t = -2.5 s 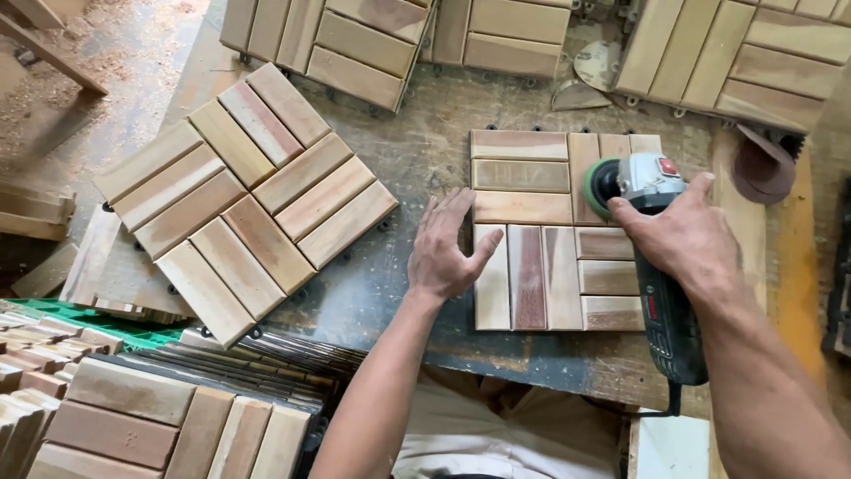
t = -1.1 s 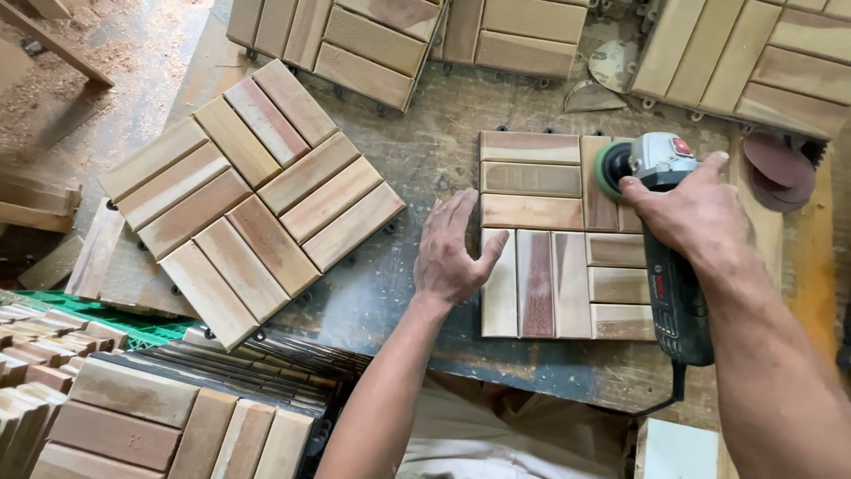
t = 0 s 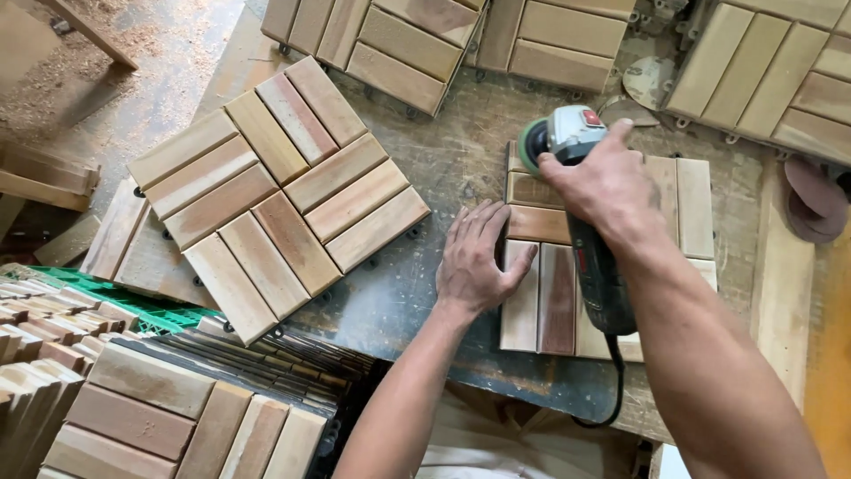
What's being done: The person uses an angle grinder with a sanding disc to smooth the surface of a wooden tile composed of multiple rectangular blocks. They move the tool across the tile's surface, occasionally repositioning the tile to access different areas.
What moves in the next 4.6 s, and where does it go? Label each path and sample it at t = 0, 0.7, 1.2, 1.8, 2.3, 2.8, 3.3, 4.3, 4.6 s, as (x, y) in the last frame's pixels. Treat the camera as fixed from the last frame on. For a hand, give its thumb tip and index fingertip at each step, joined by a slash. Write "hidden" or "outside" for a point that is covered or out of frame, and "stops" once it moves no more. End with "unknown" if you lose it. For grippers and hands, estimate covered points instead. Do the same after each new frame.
angle grinder with green sanding disc: (588, 213) (656, 221) (740, 253) (759, 341) (750, 257) (722, 227) (719, 275) (690, 248) (717, 230)
square wooden slat tile: (605, 253) (613, 251) (621, 251) (625, 253) (620, 250) (615, 249) (618, 250) (627, 249) (624, 246)
right hand: (537, 166)/(624, 132) (621, 159)/(711, 134) (712, 186)/(806, 183) (721, 270)/(815, 268) (721, 190)/(830, 182) (688, 162)/(777, 160) (680, 211)/(790, 187) (653, 198)/(730, 171) (689, 168)/(781, 149)

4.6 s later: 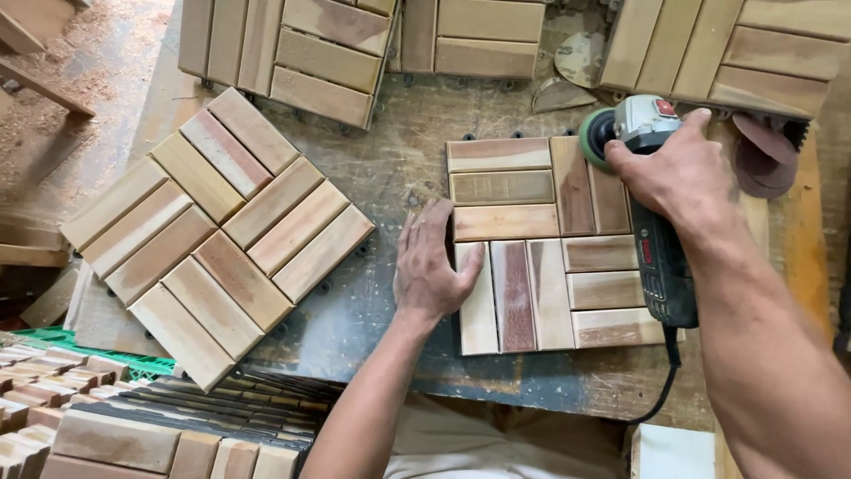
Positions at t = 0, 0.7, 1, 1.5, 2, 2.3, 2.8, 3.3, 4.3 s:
angle grinder with green sanding disc: (654, 206) (514, 233) (564, 290) (729, 374) (646, 395) (586, 393) (594, 435) (731, 432) (660, 405)
square wooden slat tile: (560, 238) (563, 245) (563, 245) (575, 252) (569, 252) (561, 253) stops
left hand: (482, 250)/(451, 207) (435, 220)/(401, 175) (446, 211)/(428, 171) (538, 198)/(502, 143) (539, 196)/(503, 144) (537, 197)/(500, 145) (530, 191)/(501, 145) stops
right hand: (615, 149)/(704, 116) (462, 199)/(527, 155) (514, 257)/(581, 212) (687, 302)/(764, 296) (592, 345)/(663, 313) (528, 369)/(591, 318) (538, 431)/(599, 362) (679, 380)/(758, 359) (599, 359)/(663, 325)

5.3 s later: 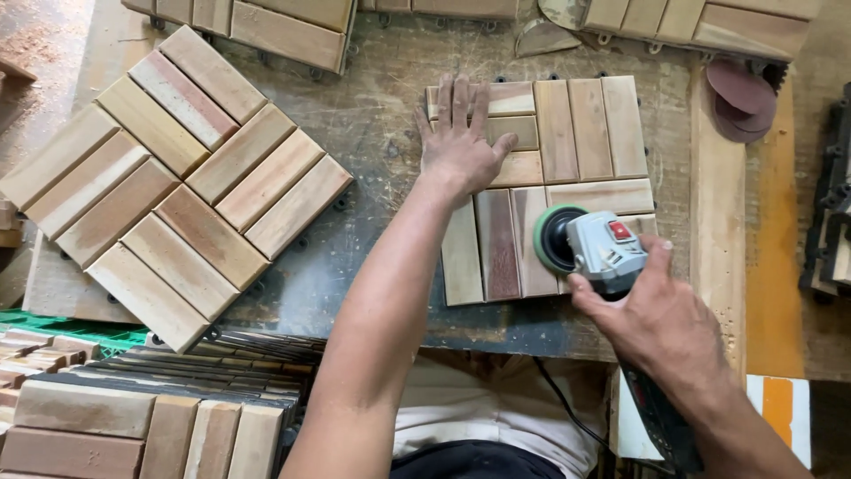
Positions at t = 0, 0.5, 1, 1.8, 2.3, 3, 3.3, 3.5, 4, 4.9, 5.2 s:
angle grinder with green sanding disc: (634, 326) (705, 298) (631, 295) (654, 277) (670, 240) (691, 235) (746, 274) (772, 305) (787, 319) (702, 315) (676, 325)
square wooden slat tile: (544, 186) (544, 185) (543, 186) (543, 186) (546, 185) (546, 184) (557, 179) (553, 180) (525, 203) (497, 205) (510, 180)
left hand: (514, 132)/(483, 84) (513, 135)/(486, 83) (511, 129)/(483, 82) (498, 149)/(484, 104) (535, 256)/(501, 188) (535, 258)/(500, 187) (560, 253)/(521, 181) (625, 301)/(616, 227) (633, 353)/(631, 308) (478, 244)/(418, 177) (484, 214)/(445, 137)
right hand: (577, 279)/(642, 244) (670, 230)/(760, 227) (578, 234)/(651, 212) (607, 210)/(684, 197) (626, 171)/(730, 139) (654, 163)/(765, 140) (723, 200)/(777, 203) (768, 228)/(820, 223) (772, 242)/(834, 201) (649, 262)/(689, 195) (619, 282)/(651, 208)

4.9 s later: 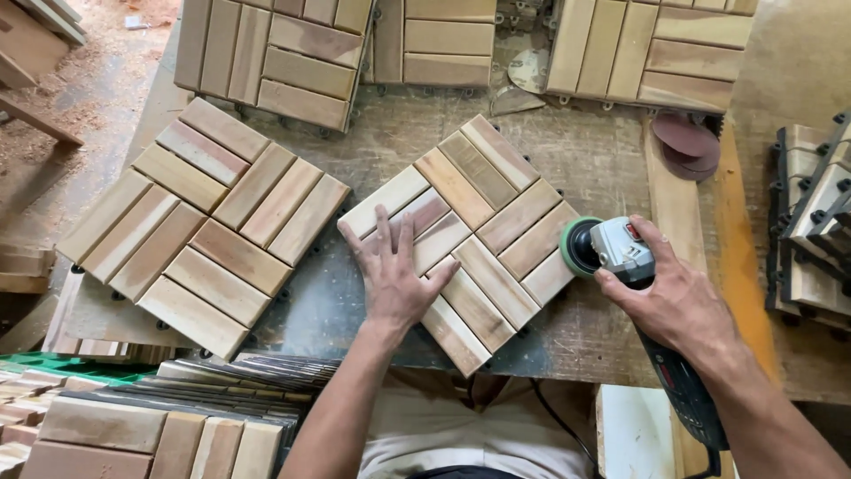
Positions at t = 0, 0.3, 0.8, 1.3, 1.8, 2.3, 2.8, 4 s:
angle grinder with green sanding disc: (652, 322) (629, 331) (666, 315) (587, 320) (639, 331) (612, 316) (613, 296) (577, 286)
square wooden slat tile: (473, 234) (486, 213) (503, 190) (504, 188) (513, 210) stops
left hand: (459, 269)/(405, 211) (464, 243)/(430, 179) (475, 206)/(460, 137) (494, 130)/(460, 105) (503, 164)/(464, 126) (466, 158)/(454, 130) (464, 156)/(454, 133) (472, 166)/(454, 138)
right hand: (600, 276)/(632, 220) (576, 294)/(601, 232) (621, 250)/(659, 211) (543, 282)/(585, 227) (597, 278)/(648, 237) (567, 261)/(611, 215) (572, 240)/(619, 199) (537, 238)/(578, 195)

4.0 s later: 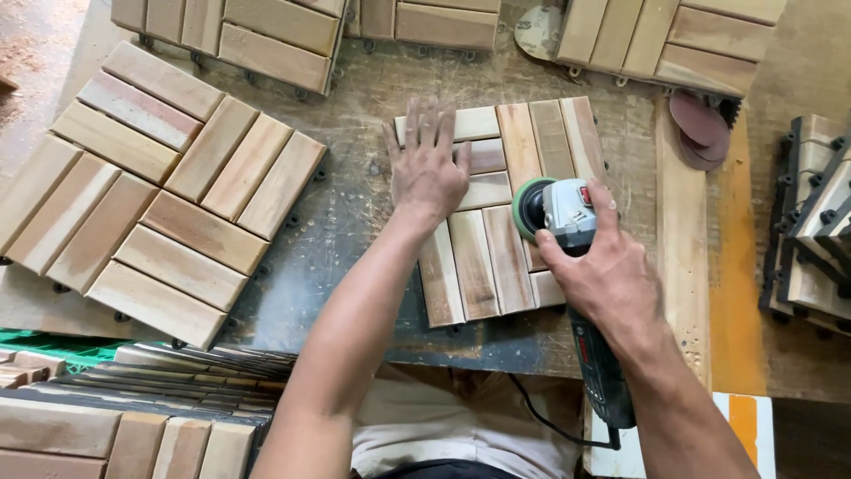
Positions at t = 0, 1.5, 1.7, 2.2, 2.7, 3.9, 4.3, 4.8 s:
angle grinder with green sanding disc: (585, 293) (691, 341) (693, 375) (596, 376) (674, 344) (582, 263) (647, 249) (592, 252)
left hand: (471, 148)/(453, 113) (482, 176)/(456, 128) (483, 176)/(456, 129) (482, 176)/(457, 129) (482, 175)/(457, 128) (466, 170)/(458, 132) stops
right hand: (545, 238)/(591, 190) (665, 267)/(724, 241) (665, 304)/(725, 272) (548, 348)/(594, 279) (641, 277)/(695, 244) (540, 203)/(592, 153) (618, 183)/(670, 150) (552, 193)/(603, 150)

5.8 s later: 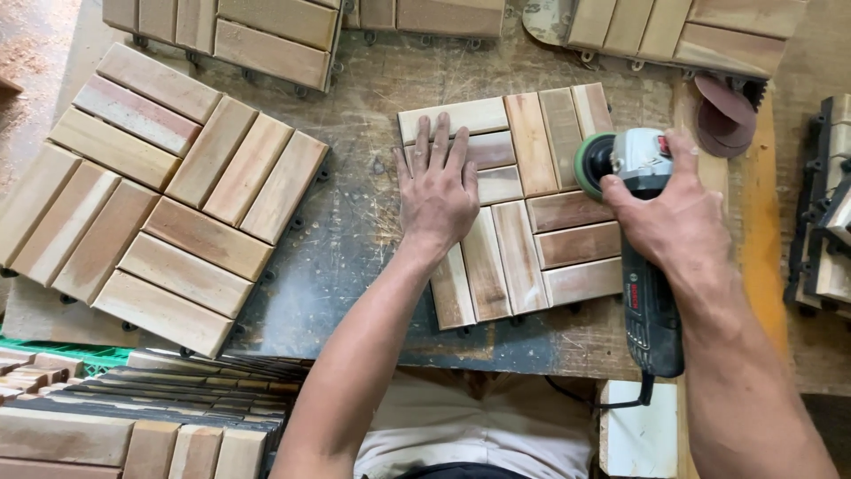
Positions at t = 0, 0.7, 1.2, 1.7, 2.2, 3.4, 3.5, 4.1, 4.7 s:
angle grinder with green sanding disc: (645, 246) (688, 241) (787, 310) (765, 342) (660, 328) (649, 264) (666, 266) (581, 320) (662, 323)
square wooden slat tile: (524, 200) (526, 199) (523, 204) (508, 222) (477, 270) (489, 221) (488, 221) (491, 209) (489, 209)
left hand: (475, 165)/(466, 126) (476, 164)/(467, 128) (588, 251)/(581, 202) (626, 363)/(630, 308) (424, 304)/(356, 255) (425, 194)/(404, 146) (425, 191)/(404, 142) (432, 166)/(410, 121) (433, 167)/(409, 124)
right hand: (612, 179)/(669, 137) (660, 173)/(724, 135) outside/(834, 245) (806, 276)/(783, 283) (598, 289)/(653, 242) (594, 199)/(668, 183) (618, 191)/(685, 179) (518, 285)/(579, 242) (609, 254)/(688, 237)

